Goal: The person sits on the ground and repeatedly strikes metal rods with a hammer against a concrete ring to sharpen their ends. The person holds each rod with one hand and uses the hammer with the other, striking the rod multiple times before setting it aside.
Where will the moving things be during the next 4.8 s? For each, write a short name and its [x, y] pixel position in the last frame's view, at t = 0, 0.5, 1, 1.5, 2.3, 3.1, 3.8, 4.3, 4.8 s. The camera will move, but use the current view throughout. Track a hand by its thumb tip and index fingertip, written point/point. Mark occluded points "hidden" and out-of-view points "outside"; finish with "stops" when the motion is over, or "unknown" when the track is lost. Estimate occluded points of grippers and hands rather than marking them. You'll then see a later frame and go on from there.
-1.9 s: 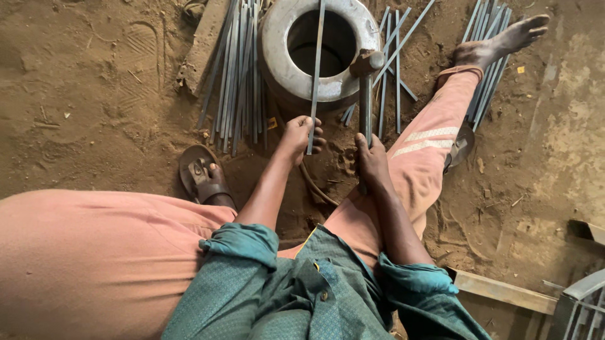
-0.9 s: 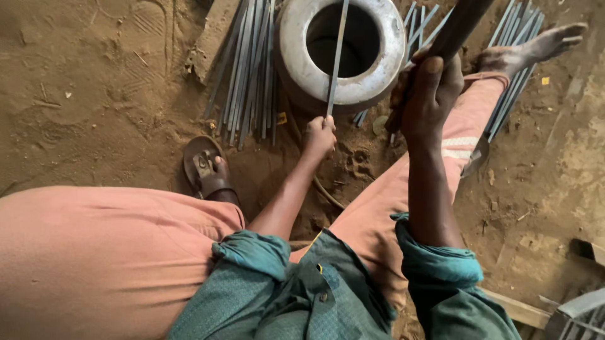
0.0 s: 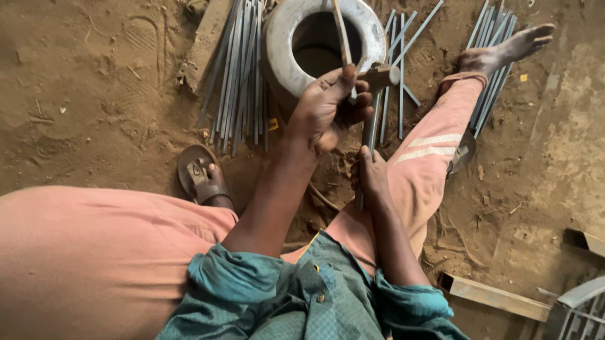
thin square metal rod: [342, 38] [346, 38] [327, 54] [328, 47] [329, 50] [316, 52] [321, 54] [324, 63] [324, 61]
metal-handled hammer: [372, 125] [368, 127] [367, 121] [378, 114] [429, 43] [375, 60] [424, 31] [385, 53] [363, 65]
left hand: [347, 67]/[361, 81] [355, 69]/[357, 75] [324, 102]/[330, 107] [324, 96]/[327, 113] [324, 108]/[326, 125] [320, 131]/[321, 146] [322, 117]/[324, 130] [321, 112]/[320, 127] [315, 124]/[314, 134]
right hand: [365, 147]/[359, 159] [363, 144]/[356, 157] [362, 144]/[357, 157] [369, 141]/[363, 151] [390, 95]/[387, 103] [371, 90]/[371, 104] [400, 82]/[392, 84] [376, 88]/[373, 105] [361, 90]/[360, 102]

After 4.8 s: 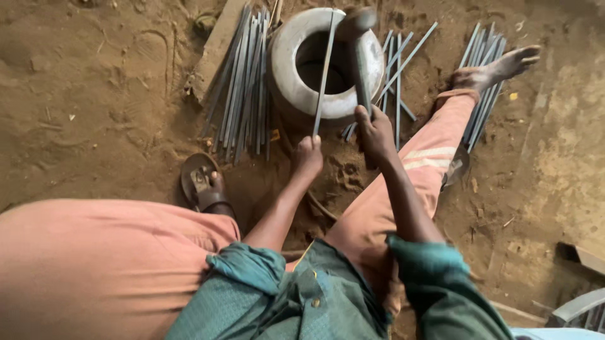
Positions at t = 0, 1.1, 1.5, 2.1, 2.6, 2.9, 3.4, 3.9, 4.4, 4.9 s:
thin square metal rod: [324, 76] [326, 80] [324, 84] [287, 88] [293, 84] [291, 78] [304, 87] [298, 74] [292, 72] [293, 76]
metal-handled hammer: [362, 80] [371, 119] [364, 128] [360, 117] [342, 68] [359, 100] [361, 130] [386, 96] [344, 66] [418, 25]
left hand: [315, 135]/[314, 145] [312, 132]/[310, 147] [308, 135]/[308, 151] [272, 131]/[266, 136] [272, 136]/[266, 136] [280, 129]/[278, 135] [305, 131]/[312, 142] [287, 126]/[288, 139] [285, 126]/[288, 139] [279, 129]/[278, 141]
right hand: [359, 104]/[358, 115] [374, 138]/[372, 150] [359, 153]/[359, 166] [361, 138]/[355, 152] [338, 100]/[336, 109] [358, 132]/[357, 141] [357, 156]/[354, 169] [380, 128]/[370, 139] [339, 91]/[339, 108] [400, 44]/[386, 52]

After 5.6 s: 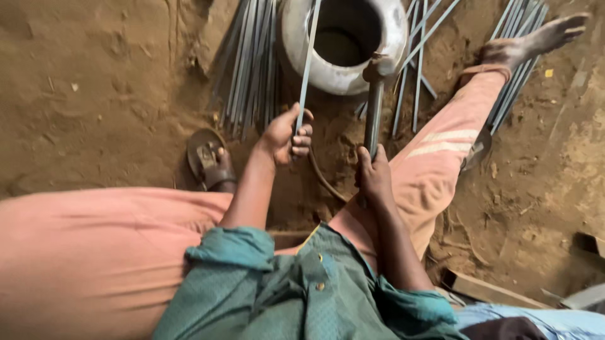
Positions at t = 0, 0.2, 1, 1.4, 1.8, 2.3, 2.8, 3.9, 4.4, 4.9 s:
thin square metal rod: [308, 61] [312, 61] [309, 44] [313, 51] [329, 48] [328, 50] [318, 31] [322, 45] [345, 45] [351, 47]
metal-handled hammer: [373, 115] [373, 110] outside [404, 71] [384, 106] [382, 107] [395, 93] [382, 110] [381, 113] [380, 119]
left hand: [297, 104]/[308, 118] [302, 103]/[315, 114] [291, 108]/[289, 116] [301, 105]/[305, 120] [323, 83]/[342, 81] [321, 77]/[338, 83] [314, 80]/[317, 98] [318, 71]/[333, 85] [336, 63]/[355, 80] [341, 60]/[369, 59]
right hand: [362, 146]/[365, 152] [362, 140]/[363, 144] [374, 3]/outside [389, 101]/[388, 111] [375, 136]/[374, 142] [372, 136]/[373, 144] [386, 122]/[377, 133] [371, 140]/[371, 149] stops

